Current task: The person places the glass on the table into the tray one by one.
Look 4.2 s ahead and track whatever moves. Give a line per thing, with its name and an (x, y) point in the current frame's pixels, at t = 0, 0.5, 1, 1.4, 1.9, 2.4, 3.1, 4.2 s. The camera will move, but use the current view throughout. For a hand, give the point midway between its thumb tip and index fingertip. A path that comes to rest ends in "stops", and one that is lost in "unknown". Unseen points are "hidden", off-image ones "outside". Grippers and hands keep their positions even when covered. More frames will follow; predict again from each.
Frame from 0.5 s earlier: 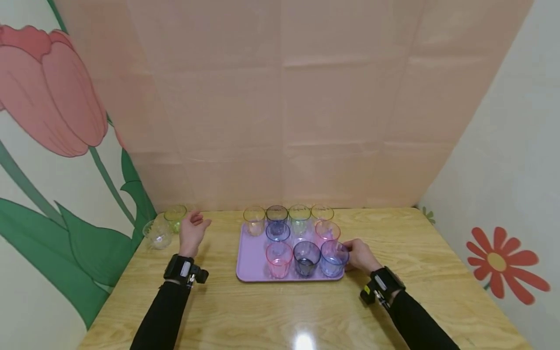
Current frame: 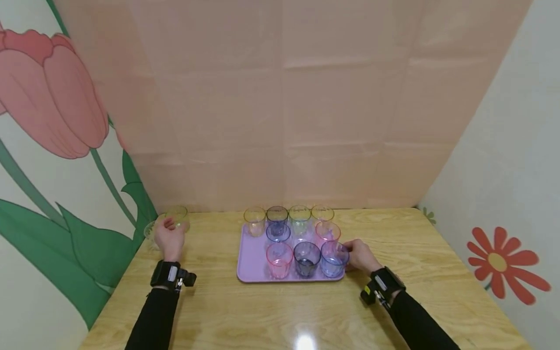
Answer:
clear colorless glass: (155, 234) (155, 234) (155, 234) (155, 234) (158, 232) (158, 231) (165, 228) (207, 223)
left hand: (193, 220) (170, 227) (169, 229) (170, 230) (170, 229) (171, 230) (179, 222) (229, 216)

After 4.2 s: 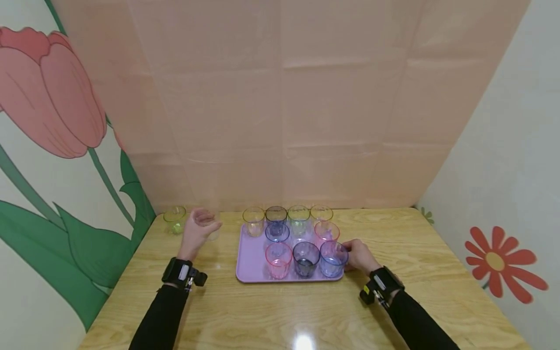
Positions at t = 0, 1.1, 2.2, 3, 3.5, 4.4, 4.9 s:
clear colorless glass: (206, 223) (246, 234) (252, 238) stops
left hand: (228, 216) (265, 232) (270, 237) (265, 239) (246, 234) (199, 225) (187, 219)

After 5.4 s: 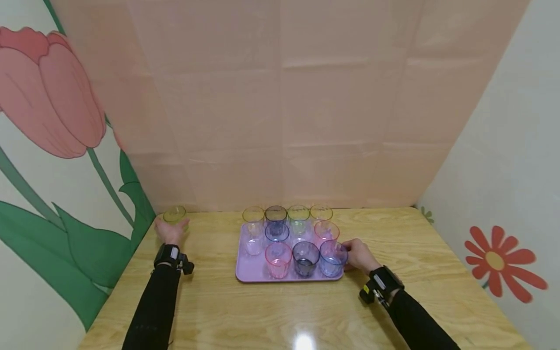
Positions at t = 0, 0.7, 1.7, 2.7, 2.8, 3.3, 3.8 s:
yellow-green glass: (176, 218) (176, 218) (180, 221) (193, 225) (196, 227) (215, 237) (227, 247)
left hand: (188, 219) (188, 214) (193, 215) (211, 219) (214, 220) (237, 231) (249, 244)

